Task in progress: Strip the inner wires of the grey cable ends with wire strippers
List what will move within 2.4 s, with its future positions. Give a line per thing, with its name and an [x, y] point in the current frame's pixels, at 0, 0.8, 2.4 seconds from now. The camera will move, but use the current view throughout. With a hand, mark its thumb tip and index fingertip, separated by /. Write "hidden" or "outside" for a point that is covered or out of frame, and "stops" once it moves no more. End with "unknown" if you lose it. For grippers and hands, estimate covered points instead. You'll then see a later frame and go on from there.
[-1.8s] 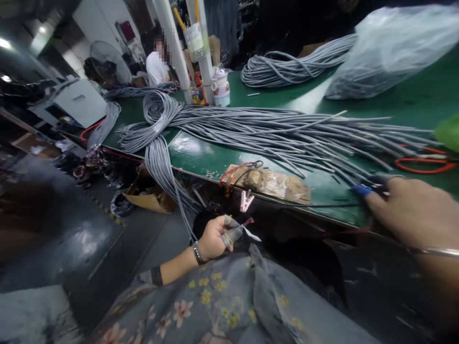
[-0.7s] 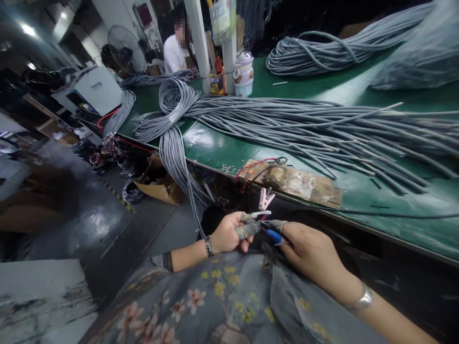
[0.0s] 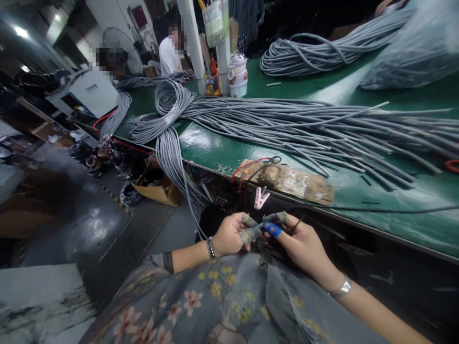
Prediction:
black wire cutters: [273, 221] [271, 222] [274, 234]
grey cable: [255, 228] [249, 220] [252, 229]
left hand: [267, 234]/[253, 230] [256, 220]/[246, 225] [266, 241]/[250, 233]
right hand: [263, 225]/[267, 227] [275, 228]/[276, 231] [264, 237]/[269, 246]

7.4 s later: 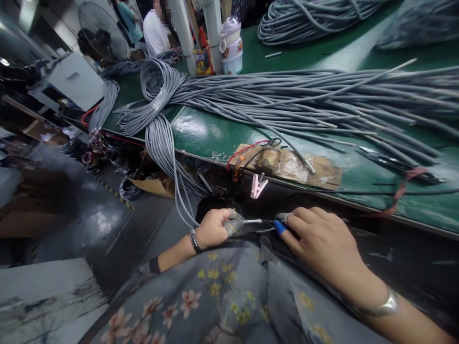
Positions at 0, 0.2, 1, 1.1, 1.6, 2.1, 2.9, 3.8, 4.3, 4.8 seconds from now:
pair of grey cables: [242, 224] [243, 224] [247, 225] [250, 234] [245, 222] [245, 223] [249, 237] [254, 224] stops
thin metal pick: [268, 222] [266, 222] [265, 223] [263, 214] [271, 222] [268, 222] [290, 199] [284, 204] [281, 208] [284, 210]
left hand: [243, 225]/[243, 226] [245, 226]/[243, 228] [247, 226]/[245, 228] [253, 239]/[249, 239] [246, 223]/[241, 227] [245, 224]/[240, 228] [243, 235]/[240, 237] [264, 227]/[252, 223] stops
right hand: [280, 221]/[288, 230] [276, 222]/[283, 229] [282, 228]/[273, 232] [284, 221]/[276, 224] [289, 226]/[287, 233] [285, 227]/[284, 235] [288, 208]/[283, 215] [259, 221]/[261, 225] stops

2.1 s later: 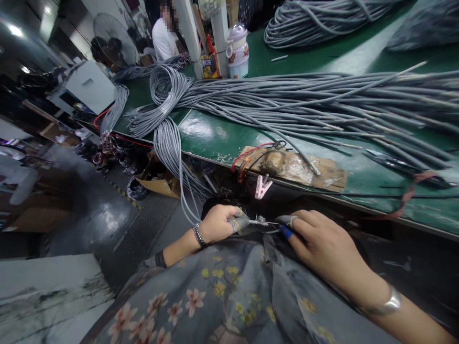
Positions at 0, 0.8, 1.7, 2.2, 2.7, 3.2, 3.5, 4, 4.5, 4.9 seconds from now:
pair of grey cables: [250, 223] [253, 237] [259, 224] [259, 226] [259, 225] [260, 229] [261, 237] [259, 239] [255, 222] [249, 226]
thin metal pick: [273, 223] [295, 200] [289, 206] [285, 209] [289, 211] [292, 213] [273, 209] hidden hidden hidden
left hand: [250, 224]/[245, 228] [248, 235]/[245, 237] [269, 227]/[257, 224] [271, 230]/[257, 225] [271, 229]/[256, 225] [271, 232]/[256, 230] [273, 244]/[262, 239] [268, 249]/[258, 240] [258, 223]/[247, 225] [242, 224]/[243, 225]
right hand: [289, 228]/[288, 236] [293, 209]/[288, 216] [263, 221]/[266, 226] [265, 221]/[268, 226] [262, 222]/[267, 225] [267, 225]/[269, 228] [265, 222]/[272, 227] [261, 232]/[273, 247] [257, 231]/[251, 215] [259, 220]/[265, 228]

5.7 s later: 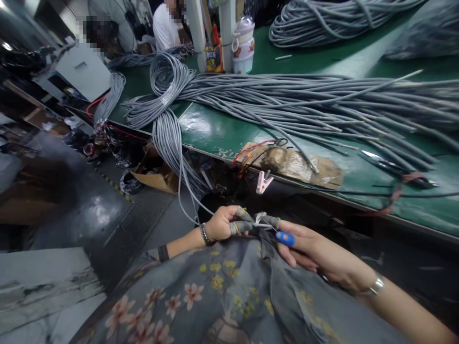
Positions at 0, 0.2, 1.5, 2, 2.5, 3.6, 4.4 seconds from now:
pair of grey cables: [252, 225] [254, 225] [249, 216] [250, 193] [251, 196] stops
left hand: [256, 230]/[250, 225] [257, 230]/[249, 225] [253, 223]/[249, 219] [255, 195]/[250, 196] [257, 199]/[250, 200] stops
right hand: [274, 232]/[255, 227] [271, 233]/[254, 229] [276, 186]/[277, 204] [272, 169]/[261, 188] [270, 169]/[260, 186] [266, 174]/[257, 187] [267, 174]/[258, 188]

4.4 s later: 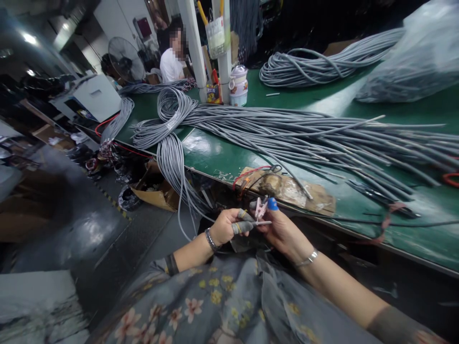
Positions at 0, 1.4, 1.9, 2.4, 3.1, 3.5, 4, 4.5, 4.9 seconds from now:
pair of grey cables: [252, 224] [253, 223] [253, 223] [245, 236] [247, 241] [247, 239] [250, 243] stops
left hand: [255, 226]/[250, 225] [256, 224]/[250, 222] [258, 224]/[250, 223] [254, 244]/[242, 242] [257, 247]/[241, 243] [255, 245]/[242, 245] [248, 245]/[243, 248] [246, 249]/[242, 253] [251, 247]/[242, 251]
right hand: [266, 200]/[258, 212] [263, 200]/[255, 209] [264, 199]/[257, 210] [269, 230]/[274, 241] [272, 240]/[277, 247] [273, 237]/[274, 245] [279, 240]/[282, 247] [274, 248]/[280, 258] [270, 252]/[277, 266]

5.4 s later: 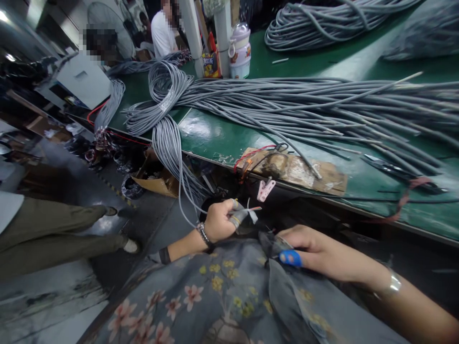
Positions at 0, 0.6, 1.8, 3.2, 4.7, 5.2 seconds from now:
black wire cutters: [398, 173] [398, 173] [297, 226] [282, 214] [271, 222] [269, 222]
pair of grey cables: [244, 212] [252, 219] [257, 215] [261, 222] [252, 220] [252, 221]
left hand: [247, 215]/[243, 216] [248, 223]/[251, 221] [262, 217]/[253, 222] [277, 227]/[259, 222] [264, 220]/[252, 222] [266, 224]/[253, 224]
right hand: [276, 253]/[290, 270] [263, 225]/[266, 236] [306, 230]/[308, 233] [269, 218]/[277, 223] [273, 228]/[269, 229] [267, 229]/[269, 236]

